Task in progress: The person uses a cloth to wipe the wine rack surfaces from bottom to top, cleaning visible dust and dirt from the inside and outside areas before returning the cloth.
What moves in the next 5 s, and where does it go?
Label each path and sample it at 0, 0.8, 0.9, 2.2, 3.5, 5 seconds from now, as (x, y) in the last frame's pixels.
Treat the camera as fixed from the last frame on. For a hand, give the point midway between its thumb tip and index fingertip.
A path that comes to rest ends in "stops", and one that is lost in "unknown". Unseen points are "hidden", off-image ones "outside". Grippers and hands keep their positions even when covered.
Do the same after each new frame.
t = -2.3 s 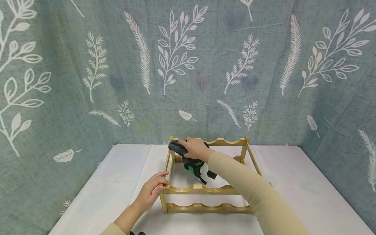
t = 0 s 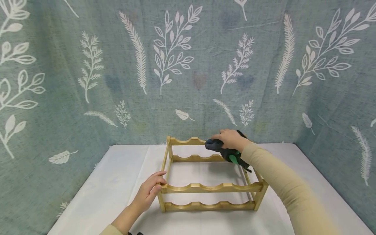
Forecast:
dark gray and green cloth: (229, 151) (246, 130) (258, 134) (257, 163) (255, 187) (269, 170)
left hand: (157, 183) (156, 180) (156, 180) (154, 173) (154, 140) (207, 203)
right hand: (208, 143) (234, 121) (244, 127) (241, 153) (237, 176) (253, 162)

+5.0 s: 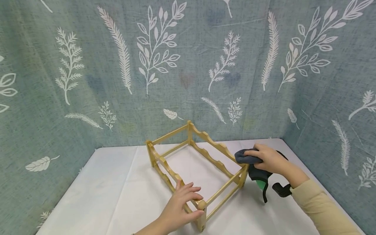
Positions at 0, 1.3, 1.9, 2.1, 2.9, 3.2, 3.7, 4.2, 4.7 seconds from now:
wooden wine rack: (196, 170) (201, 165) stops
dark gray and green cloth: (257, 167) (251, 192) (215, 215) (191, 221) (231, 222) (234, 222) (200, 220) (191, 208) (244, 206)
left hand: (197, 204) (163, 181) (165, 185) stops
right hand: (242, 159) (238, 177) (200, 209) (179, 220) (219, 215) (225, 215) (185, 220) (177, 203) (227, 196)

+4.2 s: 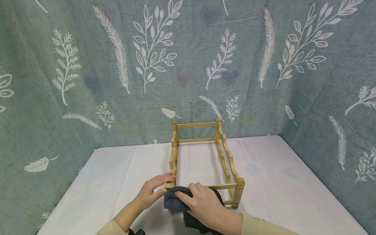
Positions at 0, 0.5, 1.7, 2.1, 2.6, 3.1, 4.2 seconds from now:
dark gray and green cloth: (189, 206) (242, 203) (236, 203) (232, 182) (200, 143) (195, 148) (192, 151)
right hand: (175, 201) (225, 194) (220, 191) (219, 167) (184, 133) (179, 144) (180, 145)

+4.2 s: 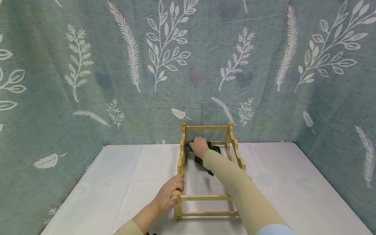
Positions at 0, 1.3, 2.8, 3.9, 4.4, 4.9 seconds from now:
dark gray and green cloth: (201, 154) (206, 139) (223, 142) (269, 144) (281, 180) (278, 179)
right hand: (189, 147) (191, 132) (212, 129) (259, 125) (270, 161) (264, 158)

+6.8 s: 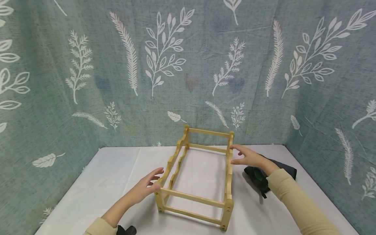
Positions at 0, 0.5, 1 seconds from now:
left hand: (156, 174) (141, 161) unknown
right hand: (223, 153) (224, 163) unknown

